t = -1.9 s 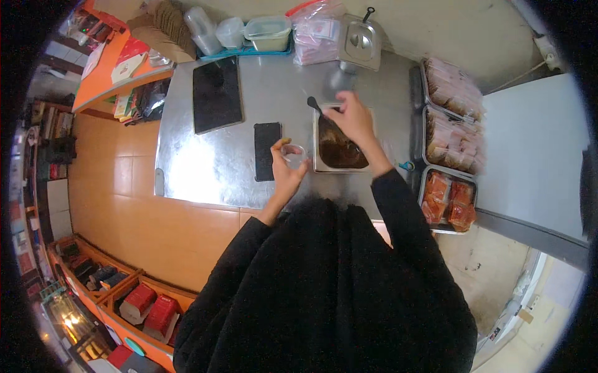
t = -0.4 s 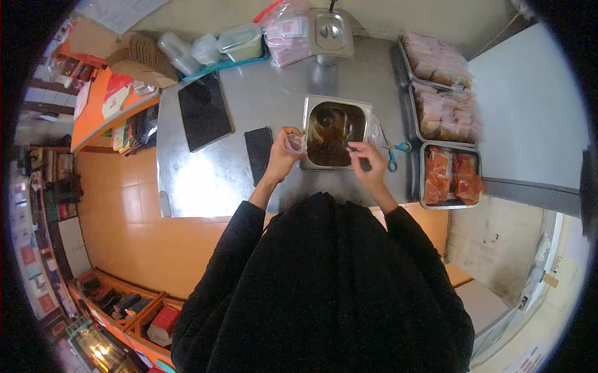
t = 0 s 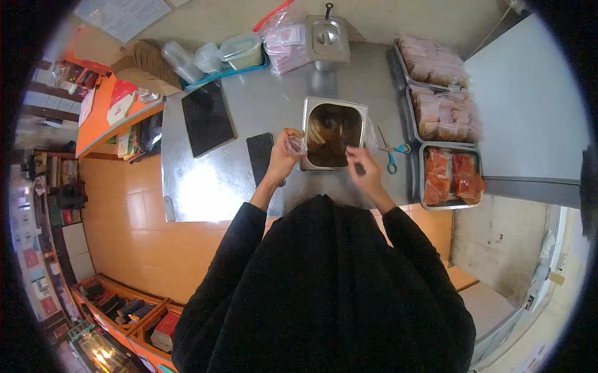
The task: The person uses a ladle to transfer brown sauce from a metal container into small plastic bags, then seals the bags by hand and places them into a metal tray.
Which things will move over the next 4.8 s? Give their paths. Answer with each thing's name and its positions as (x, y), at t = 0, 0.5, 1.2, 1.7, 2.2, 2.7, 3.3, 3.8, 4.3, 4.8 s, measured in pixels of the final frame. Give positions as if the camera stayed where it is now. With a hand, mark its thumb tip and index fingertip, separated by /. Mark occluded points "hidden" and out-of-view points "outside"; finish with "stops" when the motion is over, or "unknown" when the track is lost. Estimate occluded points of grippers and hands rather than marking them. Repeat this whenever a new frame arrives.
black long-handled ladle: (345, 145) (346, 166) (341, 167) (346, 151) (341, 165) (343, 161) (347, 144) (346, 161) (351, 165) (346, 153)
open steel sauce container: (335, 134) (336, 136) (341, 139) (339, 137) (336, 137) (338, 134) (340, 130) (341, 131) (353, 137) (345, 131)
small clear zip bag: (295, 145) (298, 149) (303, 152) (300, 150) (294, 143) (295, 133) (299, 130) (299, 132) (319, 143) (304, 127)
clear labelled packet of bags: (371, 135) (371, 135) (371, 135) (371, 135) (371, 135) (379, 157) (365, 177) (367, 167) stops
left hand: (306, 153)/(298, 135) (308, 154)/(302, 139) (314, 154)/(306, 141) (310, 155)/(303, 141) (302, 147)/(296, 137) (301, 137)/(298, 127) (303, 133)/(300, 123) (307, 137)/(302, 125) (327, 144)/(322, 133) (315, 133)/(306, 119)
right hand: (353, 160)/(354, 157) (352, 176)/(354, 172) (345, 181)/(347, 179) (349, 169)/(350, 164) (349, 174)/(350, 173) (355, 172)/(351, 165) (354, 164)/(356, 158) (351, 174)/(353, 171) (357, 179)/(358, 178) (367, 153)/(371, 154)

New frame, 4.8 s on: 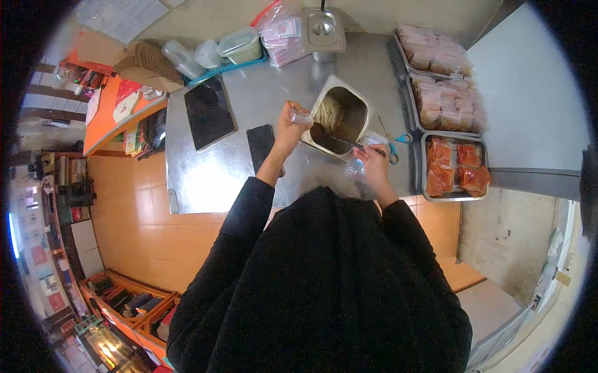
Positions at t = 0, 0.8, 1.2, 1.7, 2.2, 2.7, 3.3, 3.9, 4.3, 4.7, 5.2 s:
black long-handled ladle: (346, 143) (351, 117) (358, 102) (357, 98) (357, 100) (354, 104) (347, 105) (349, 87) (351, 111) (334, 126) (338, 130)
open steel sauce container: (338, 118) (321, 118) stops
small clear zip bag: (300, 117) (286, 115) (301, 108) (312, 106) (312, 104) (313, 102) (309, 96) (302, 94) (249, 85) (226, 94) (246, 110)
left hand: (312, 123)/(302, 109) (301, 117)/(283, 102) (318, 109)/(301, 95) (328, 108)/(315, 91) (329, 106)/(315, 91) (329, 105)/(310, 94) (325, 101)/(308, 86) (318, 96)/(306, 82) (224, 73)/(260, 51) (177, 93)/(241, 47) (236, 98)/(259, 76)
right hand: (367, 142)/(371, 143) (389, 130)/(393, 130) (409, 121)/(411, 122) (411, 117)/(416, 117) (410, 119)/(418, 121) (405, 127)/(418, 129) (402, 136)/(417, 136) (408, 102)/(413, 105) (373, 108)/(377, 110) (344, 132)/(347, 131) (367, 121)/(371, 123)

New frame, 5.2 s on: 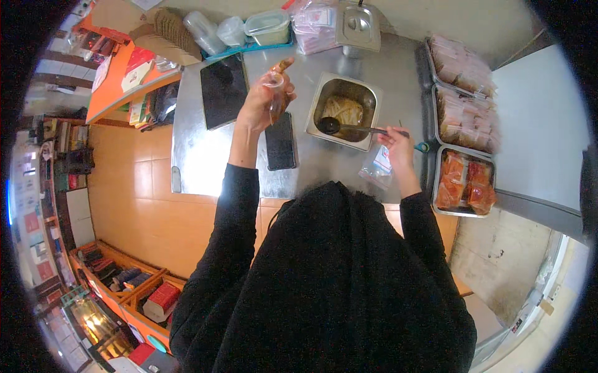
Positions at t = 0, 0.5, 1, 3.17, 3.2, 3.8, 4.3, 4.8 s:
black long-handled ladle: (360, 129) (401, 91) (398, 107) (372, 121) stops
small clear zip bag: (275, 94) (311, 86) (329, 78) (427, 144) (430, 146) (449, 160) (449, 142) (470, 141)
left hand: (269, 80)/(292, 61) (331, 100)/(318, 55) (351, 92)/(340, 59) (435, 155)/(425, 122) (438, 157)/(430, 125) (441, 155)/(440, 147) (444, 141)/(451, 122) (468, 141)/(461, 115)
right hand: (391, 125)/(394, 126) (468, 125)/(472, 127) (454, 157)/(476, 160) (437, 146)/(432, 144) (443, 146)/(438, 144) (462, 157)/(460, 158) (451, 151)/(457, 147) (478, 137)/(480, 139)

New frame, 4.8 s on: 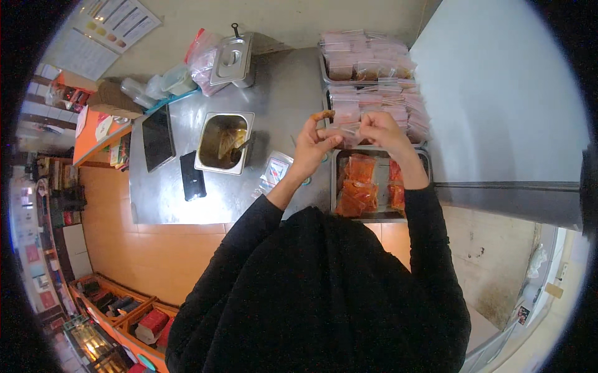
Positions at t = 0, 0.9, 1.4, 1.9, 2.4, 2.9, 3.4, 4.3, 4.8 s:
small clear zip bag: (347, 136) (339, 132) (334, 131) (333, 131) (330, 134) (332, 135) (333, 133) (345, 127) (392, 64)
left hand: (341, 137)/(332, 111) (325, 128)/(307, 99) (319, 121)/(292, 95) (322, 123)/(289, 101) (324, 128)/(293, 105) (326, 126)/(294, 107) (323, 123)/(290, 105) (336, 133)/(313, 104) (301, 172)/(292, 155)
right hand: (356, 128)/(364, 130) (352, 123)/(359, 121) (350, 126)/(357, 124) (347, 124)/(348, 118) (338, 128)/(341, 123) (342, 126)/(345, 124) (347, 124)/(351, 120) (356, 109)/(358, 108) (398, 50)/(397, 50)

